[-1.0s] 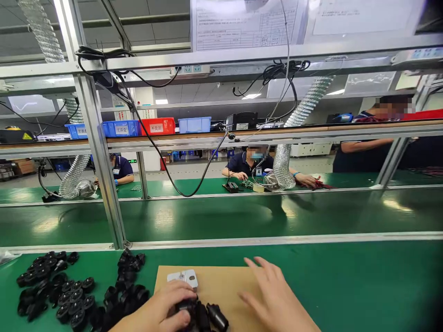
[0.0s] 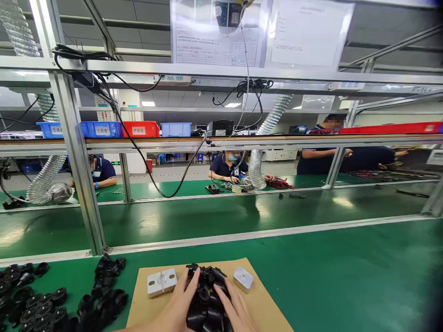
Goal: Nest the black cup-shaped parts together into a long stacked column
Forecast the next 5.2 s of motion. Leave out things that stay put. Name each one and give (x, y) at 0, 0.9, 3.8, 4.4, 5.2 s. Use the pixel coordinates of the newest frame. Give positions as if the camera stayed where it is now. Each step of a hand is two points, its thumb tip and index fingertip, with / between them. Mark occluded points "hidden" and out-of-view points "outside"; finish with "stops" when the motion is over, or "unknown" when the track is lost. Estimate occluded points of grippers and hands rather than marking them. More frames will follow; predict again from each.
bunch of black cup-shaped assemblies: (206, 300) (206, 237) (211, 218) stops
black cup-shaped cap: hidden hidden hidden (122, 317) (183, 284)
left hand: outside/(197, 269) (195, 247)/(192, 226) outside outside/(35, 328) (168, 319)/(170, 299)

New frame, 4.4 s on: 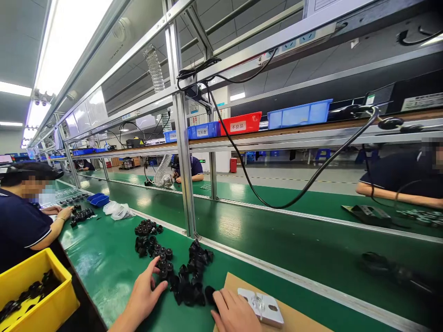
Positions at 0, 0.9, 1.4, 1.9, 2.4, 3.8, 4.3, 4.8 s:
black round socket body: hidden (264, 329) outside (261, 327) (260, 329) outside (245, 261) (246, 265)
black cup-shaped cap: (210, 294) (294, 323) outside outside outside outside (241, 258) (243, 261)
left hand: (163, 281)/(160, 257) outside/(271, 325) outside outside/(278, 324) outside/(275, 324) outside/(271, 317) (197, 255)/(203, 245) (170, 258)/(170, 249)
right hand: (220, 309)/(213, 302) (305, 326)/(294, 313) outside/(281, 331) outside/(273, 328) outside/(270, 330) unknown

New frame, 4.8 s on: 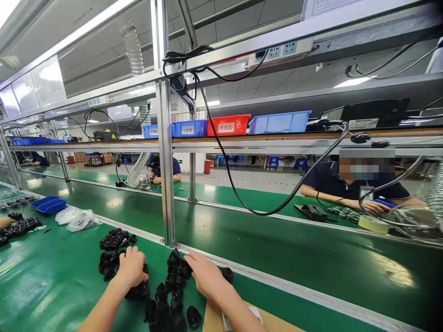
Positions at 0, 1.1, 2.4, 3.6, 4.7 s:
left hand: (143, 278)/(144, 266) (190, 274)/(191, 256) (189, 275)/(191, 259) (188, 278)/(189, 261) (131, 312)/(148, 285)
right hand: (197, 276)/(185, 262) (192, 279)/(190, 263) (190, 268)/(184, 264) (195, 256)/(201, 279) (205, 286)/(200, 276)

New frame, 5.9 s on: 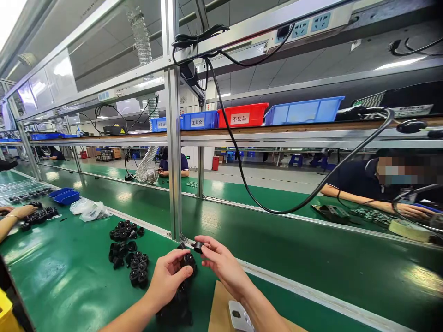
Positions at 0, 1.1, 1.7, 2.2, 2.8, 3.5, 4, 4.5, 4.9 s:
black round socket body: (188, 262) (184, 259) (187, 264) (185, 262) (186, 265) (191, 256) (255, 278) stops
black cup-shaped cap: (198, 246) (192, 256) (197, 262) (194, 260) (195, 262) (201, 253) (229, 263) (255, 272) (255, 272)
cluster of black round socket bodies: (138, 268) (138, 268) (138, 268) (138, 268) (138, 268) (138, 268) (138, 268) (153, 271) (160, 269)
left hand: (193, 268)/(193, 253) (189, 264)/(189, 247) (192, 271)/(194, 257) (191, 268)/(191, 254) (191, 270)/(192, 254) (186, 265)/(185, 241) (153, 248)/(148, 248) (138, 301)/(148, 244) (150, 291)/(163, 245)
right hand: (200, 245)/(195, 239) (194, 261)/(191, 253) (201, 270)/(198, 268) (195, 265)/(187, 257) (201, 249)/(199, 270) (200, 253)/(199, 251) (268, 284)/(258, 273) (203, 285)/(189, 264) (196, 285)/(194, 266)

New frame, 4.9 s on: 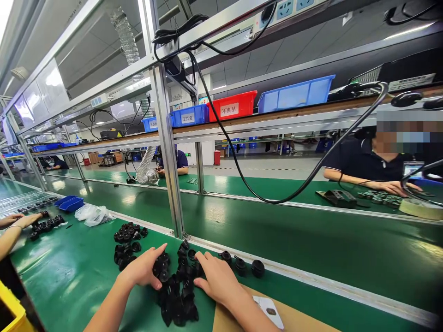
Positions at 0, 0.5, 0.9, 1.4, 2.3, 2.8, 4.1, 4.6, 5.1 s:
black round socket body: hidden hidden (158, 256) (188, 260) (189, 253) (187, 257) (187, 258) (209, 249) hidden
black cup-shaped cap: hidden (204, 285) (203, 281) (209, 244) (197, 253) (196, 256) (196, 259) (203, 249) hidden
cluster of black round socket bodies: (162, 267) (170, 260) stops
left hand: (156, 290)/(166, 244) (162, 277)/(166, 243) (160, 264)/(162, 257) (196, 269)/(193, 253) (190, 261)/(191, 242) (191, 263)/(191, 248) (190, 264)/(190, 247) (170, 250)/(176, 232) (160, 260)/(170, 239)
right hand: (200, 281)/(198, 262) (202, 273)/(211, 288) (204, 291)/(200, 283) (207, 232)/(203, 240) (195, 260)/(187, 248) (197, 262)/(187, 251) (198, 259)/(195, 255) (208, 252)/(209, 251) (207, 272)/(191, 247)

